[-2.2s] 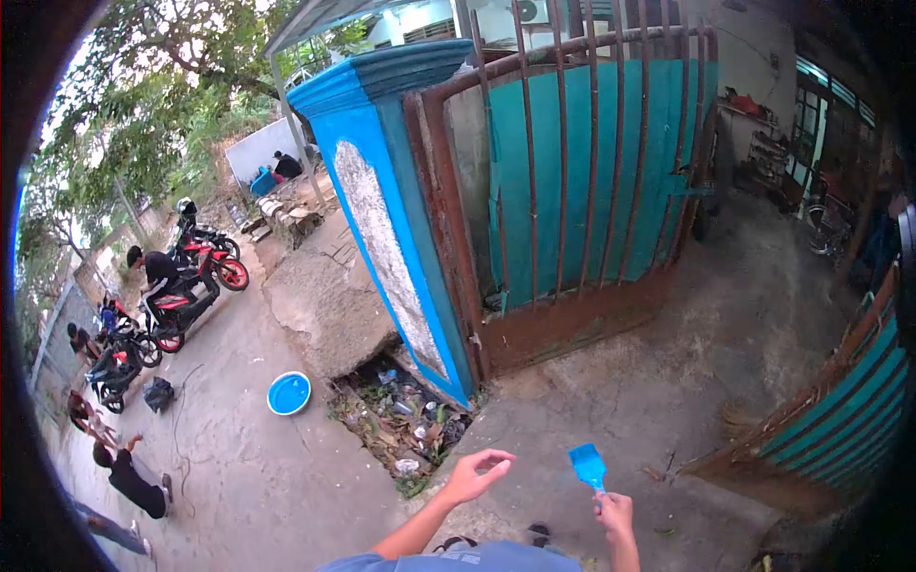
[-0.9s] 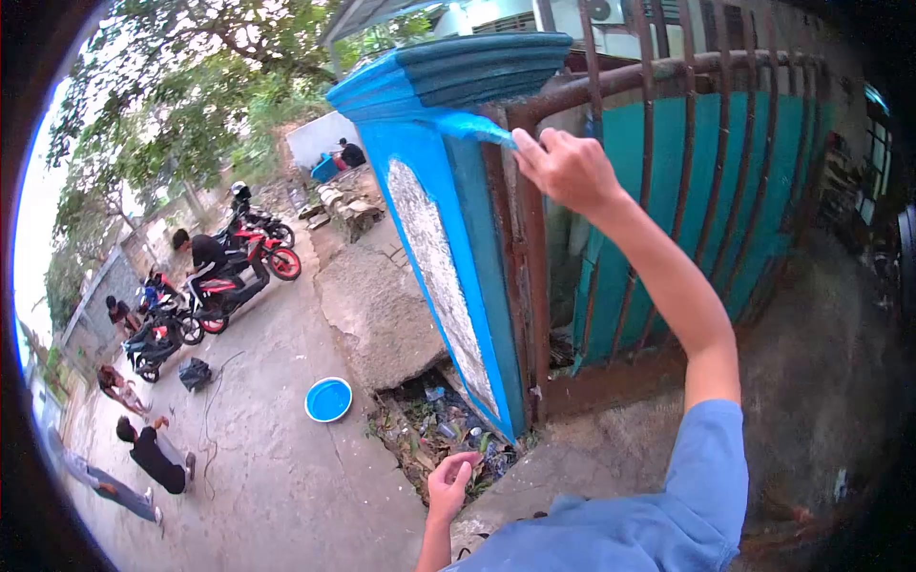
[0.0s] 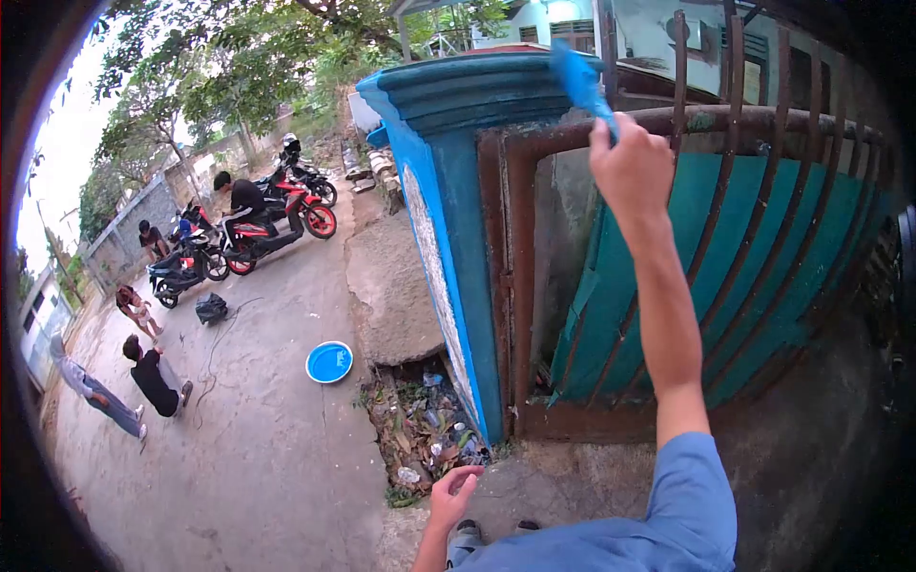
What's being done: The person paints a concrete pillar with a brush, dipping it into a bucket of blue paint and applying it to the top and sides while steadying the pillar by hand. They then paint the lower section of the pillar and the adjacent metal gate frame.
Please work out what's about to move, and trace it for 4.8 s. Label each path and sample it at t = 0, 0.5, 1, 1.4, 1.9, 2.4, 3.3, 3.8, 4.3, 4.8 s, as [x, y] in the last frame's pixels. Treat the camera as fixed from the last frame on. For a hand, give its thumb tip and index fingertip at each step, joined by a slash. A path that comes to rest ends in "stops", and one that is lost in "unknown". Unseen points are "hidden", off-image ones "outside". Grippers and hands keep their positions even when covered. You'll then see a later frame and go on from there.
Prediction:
blue paintbrush: [587, 92] [493, 104] [600, 96] [502, 104] [520, 118] [509, 432] [360, 440] [350, 424] [385, 443] [389, 443]
left hand: [475, 478]/[477, 469] [489, 469]/[491, 459] [498, 462]/[502, 454] [470, 448]/[476, 440] [464, 450]/[468, 442] [431, 460]/[438, 456] [301, 450]/[310, 448] [212, 442]/[233, 415] [218, 434]/[243, 414] [231, 434]/[260, 420]
right hand: [599, 125]/[610, 135] [521, 134]/[536, 143] [611, 129]/[617, 134] [522, 147]/[530, 151] [543, 157]/[553, 147] [517, 450]/[514, 455] [373, 449]/[379, 459] [375, 451]/[380, 456] [394, 461]/[400, 465] [397, 457]/[403, 467]

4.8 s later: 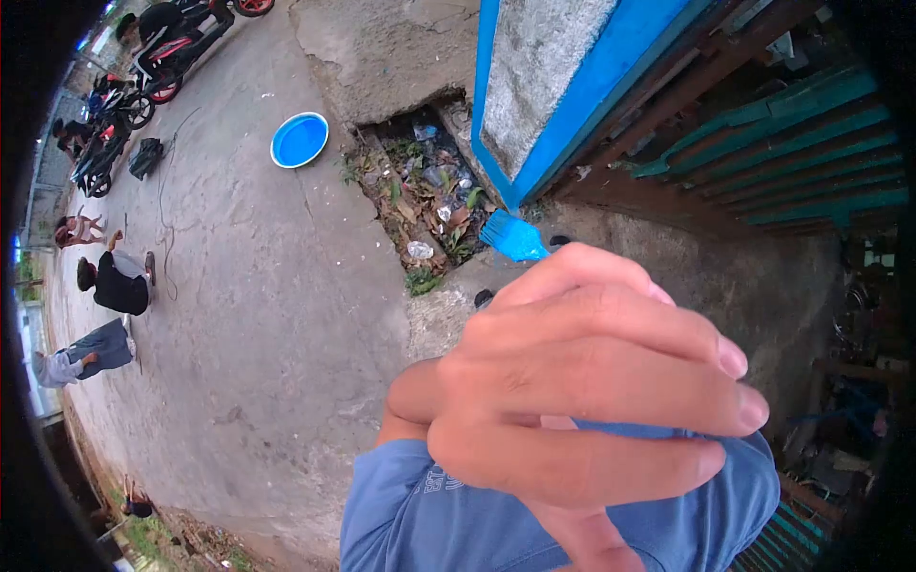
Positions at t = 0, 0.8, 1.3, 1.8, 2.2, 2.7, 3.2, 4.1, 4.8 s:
blue paintbrush: [524, 243] [522, 219] [504, 132] [549, 104] [534, 116] [501, 111] [305, 184] [258, 96] [330, 123]
left hand: outside/[667, 457] [447, 235]/[460, 232] [485, 141]/[496, 146] [636, 143]/[624, 133] [718, 103]/[689, 35] [582, 153]/[591, 125] [205, 257]/[208, 239] [191, 149]/[198, 150] [272, 164]/[274, 171]
right hand: [550, 265]/[554, 279] [544, 238]/[545, 247] [525, 155]/[525, 168] [571, 128]/[563, 143] [553, 131]/[544, 142] [520, 138]/[519, 146] [320, 195]/[322, 202] [259, 90]/[264, 87] [326, 123]/[331, 124]

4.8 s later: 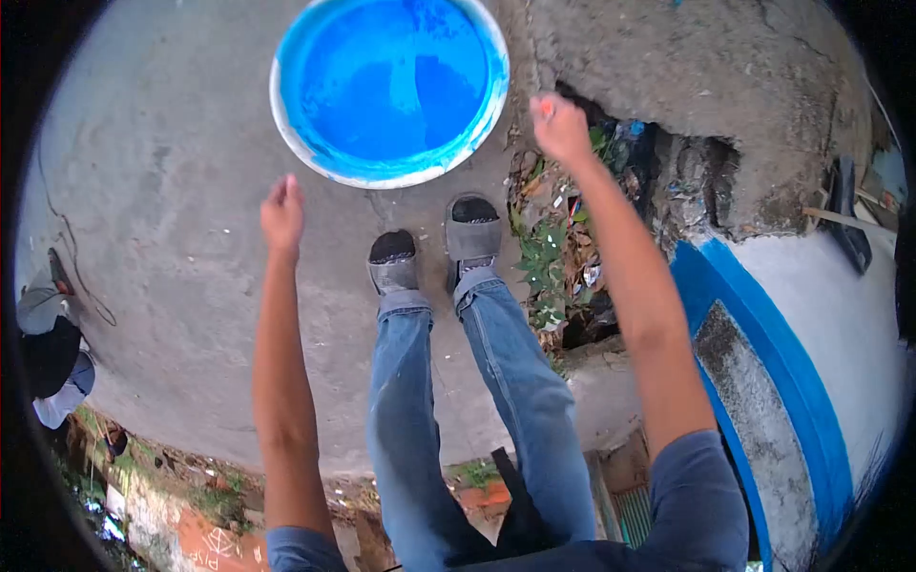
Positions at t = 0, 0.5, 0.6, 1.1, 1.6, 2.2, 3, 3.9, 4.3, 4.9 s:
blue paintbrush: [547, 110] [537, 105] [540, 108] [595, 181] [628, 420] [570, 488] hidden [511, 402] [489, 429] [483, 416]
white basin of blue paint: [389, 80] [386, 80] [387, 81] [425, 145] [492, 436] [484, 497] [454, 417] [449, 385] stops
left hand: [291, 179]/[294, 186] [288, 135]/[286, 139] [288, 134]/[287, 138] [274, 208]/[275, 209] [338, 466]/[332, 452] [406, 520]/[402, 514] [409, 444]/[408, 443] [403, 402]/[400, 399] [407, 408]/[400, 403] [418, 425]/[407, 421]
right hand: [535, 101]/[540, 101] [497, 61]/[507, 62] [497, 65]/[510, 67] [574, 168]/[590, 172] [617, 419]/[629, 412] [562, 487]/[570, 483] [510, 416]/[515, 413] [503, 403]/[508, 399] [489, 430]/[494, 425] [483, 418]/[488, 414]

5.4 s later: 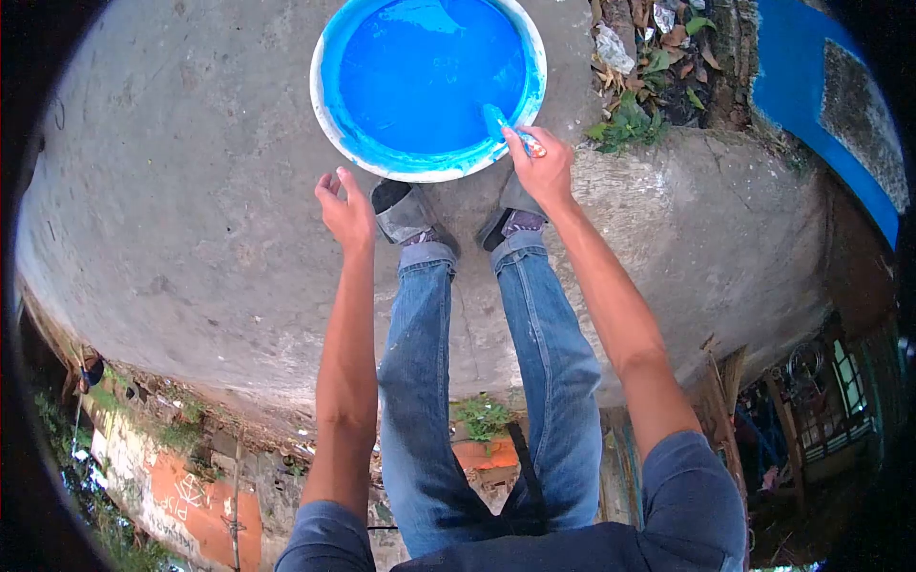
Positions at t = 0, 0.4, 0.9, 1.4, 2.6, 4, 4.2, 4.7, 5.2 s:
blue paintbrush: [505, 129] [520, 131] [509, 133] [608, 153] hidden hidden hidden hidden hidden
left hand: [343, 170]/[326, 176] [363, 171]/[342, 175] [351, 178]/[335, 181] [304, 236]/[293, 228] unknown
right hand: [509, 134]/[521, 132] [527, 137]/[530, 139] [519, 136]/[521, 140] [677, 233]/[654, 225] unknown

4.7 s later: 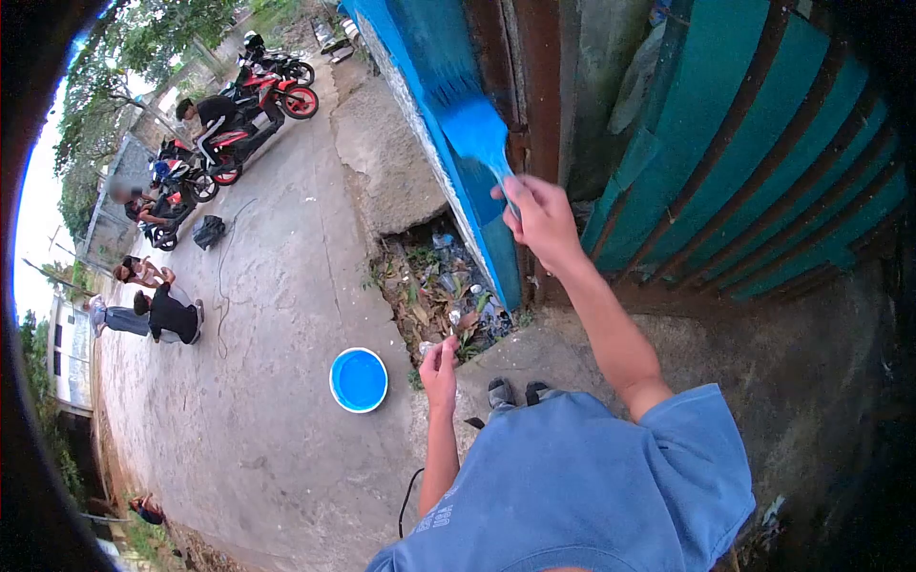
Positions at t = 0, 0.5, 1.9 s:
blue paintbrush: [485, 142] [516, 259] [520, 268]
right hand: [510, 183]/[497, 203] [525, 276]/[520, 291] [527, 285]/[522, 300]

